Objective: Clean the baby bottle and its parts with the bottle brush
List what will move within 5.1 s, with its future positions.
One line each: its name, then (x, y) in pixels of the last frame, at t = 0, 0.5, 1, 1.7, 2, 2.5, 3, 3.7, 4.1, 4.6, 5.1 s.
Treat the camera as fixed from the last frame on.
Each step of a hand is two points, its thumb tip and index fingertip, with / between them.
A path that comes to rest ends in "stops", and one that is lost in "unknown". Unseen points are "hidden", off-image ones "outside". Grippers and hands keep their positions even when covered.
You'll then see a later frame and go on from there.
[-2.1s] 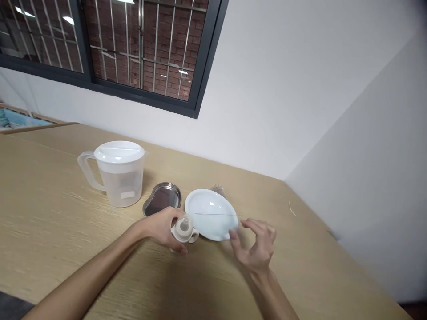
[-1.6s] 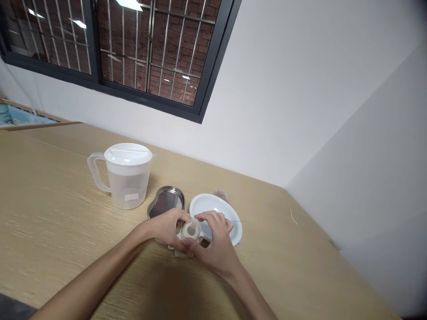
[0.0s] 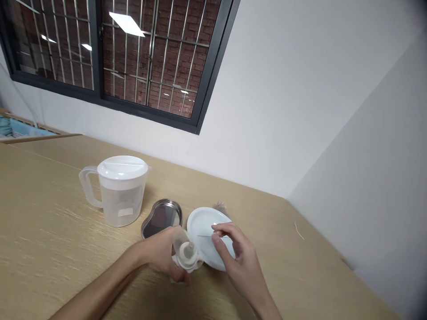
clear bottle cap: (181, 242) (184, 239) (209, 227) (215, 248) (215, 245) (217, 244) (217, 244) hidden hidden hidden hidden
left hand: (183, 285)/(192, 270) (182, 276)/(191, 262) (181, 282)/(191, 264) (178, 282)/(195, 244) (181, 285)/(194, 245) (180, 290)/(191, 241) (177, 288)/(191, 240) (182, 288)/(190, 250) (182, 278)/(192, 249) (185, 284)/(190, 269) (185, 286)/(189, 268)
right hand: (217, 237)/(213, 229) (183, 276)/(189, 234) (207, 244)/(219, 223) (213, 244)/(215, 244) (214, 242)/(217, 241) (229, 230)/(224, 236) (242, 233)/(244, 257) (192, 263)/(204, 245) (178, 261)/(192, 249) (184, 262)/(190, 253) (188, 267)/(184, 246)

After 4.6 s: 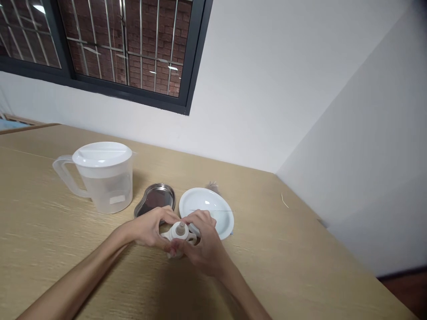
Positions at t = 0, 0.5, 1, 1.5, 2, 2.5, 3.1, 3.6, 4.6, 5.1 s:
white screw ring: (180, 232) (178, 232) (180, 233) (180, 232) (181, 233) (179, 231) (190, 221) (191, 218) (190, 222) (197, 217)
clear silicone nipple: (181, 228) (180, 227) (181, 228) (182, 227) (184, 229) (182, 227) (196, 214) (196, 213) (194, 220) (196, 218)
clear straw tube with disc: hidden hidden hidden hidden hidden hidden (181, 233) (183, 225) (183, 226) (187, 225)
left hand: (176, 257)/(181, 244) (176, 258)/(180, 243) (176, 257)/(182, 240) (175, 258)/(183, 240) (175, 258)/(184, 239) (174, 254)/(184, 239) (173, 259)/(186, 239) (187, 235)/(182, 229) (188, 236)/(182, 235) (189, 236)/(180, 237)
right hand: (174, 239)/(180, 230) (178, 243)/(174, 225) (173, 252)/(175, 209) (177, 247)/(180, 204) (175, 247)/(180, 210) (173, 242)/(184, 207) (193, 220)/(197, 202) (195, 216)/(198, 207) (200, 212)/(199, 209) (206, 207)/(201, 205)

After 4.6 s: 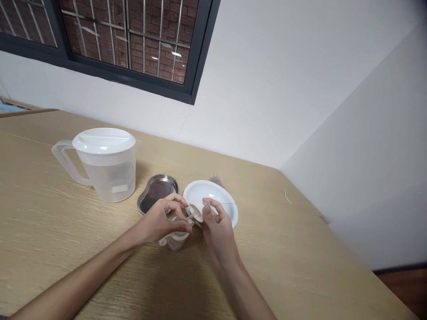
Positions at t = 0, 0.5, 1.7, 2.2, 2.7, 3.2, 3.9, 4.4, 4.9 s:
white screw ring: (196, 213) (203, 209) (208, 221) (206, 214) stops
clear silicone nipple: (199, 212) (201, 210) (197, 219) (200, 220) (202, 220) (206, 222) (206, 224) (206, 226) (211, 224)
right hand: (207, 204)/(204, 201) (214, 199)/(206, 197) (206, 212)/(211, 222) (209, 219)/(206, 203) (209, 224)/(205, 208) (203, 232)/(204, 213) (203, 230)/(206, 218) (206, 232)/(211, 221) (209, 226)/(217, 215)

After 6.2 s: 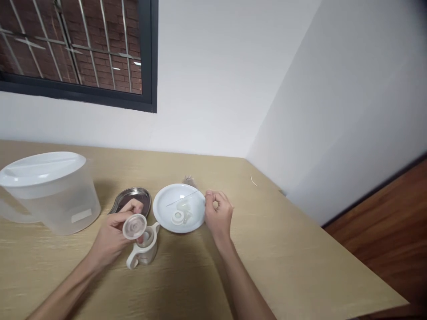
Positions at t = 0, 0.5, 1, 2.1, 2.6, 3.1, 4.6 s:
clear straw tube with disc: (135, 227) (164, 188) (173, 195) (186, 198) stops
translucent pitcher with white lid: (53, 193) (53, 193) (53, 193) (53, 193) (56, 199) (16, 224) (147, 224)
left hand: (150, 230)/(135, 240) (170, 195)/(161, 197) (180, 198)/(168, 199) (31, 242)/(37, 251) outside/(1, 191) outside (140, 195)/(127, 196)
right hand: (209, 192)/(208, 207) (215, 190)/(212, 204) (217, 190)/(212, 200) (219, 195)/(214, 196) (223, 193)/(218, 196) (236, 187)/(230, 187) (242, 193)/(240, 197)

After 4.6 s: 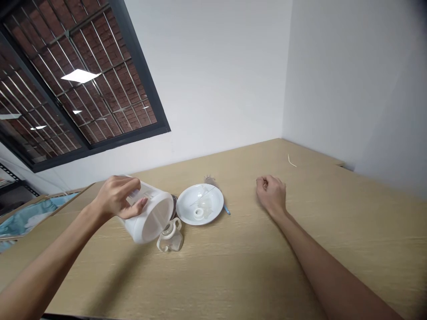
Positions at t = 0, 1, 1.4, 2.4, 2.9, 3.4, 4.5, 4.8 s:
translucent pitcher with white lid: (147, 212) (145, 209) (145, 210) (145, 208) (143, 210) (141, 212) (132, 196) (169, 193)
right hand: (260, 180)/(260, 185) (255, 178)/(253, 181) (253, 179)/(262, 193) (252, 184)/(253, 184) (253, 184)/(254, 183) (251, 185)/(253, 184) (247, 186)/(252, 195) (246, 185)/(250, 194)

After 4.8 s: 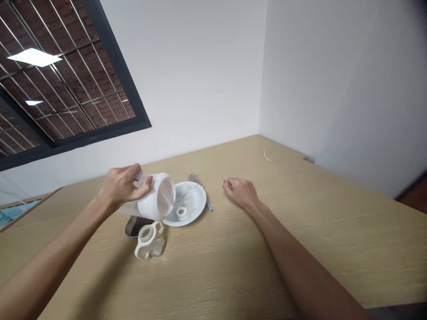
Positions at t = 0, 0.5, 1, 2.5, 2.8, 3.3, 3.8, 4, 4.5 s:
translucent pitcher with white lid: (145, 196) (153, 180) (154, 193) (152, 191) (173, 181) (150, 193) (165, 174) (150, 181) (171, 181)
left hand: (149, 179)/(138, 182) (169, 164)/(158, 167) (160, 173)/(146, 177) (162, 173)/(146, 175) (187, 166)/(172, 168) (162, 173)/(148, 177) (174, 158)/(162, 163) (161, 162)/(148, 168) (182, 161)/(171, 166)

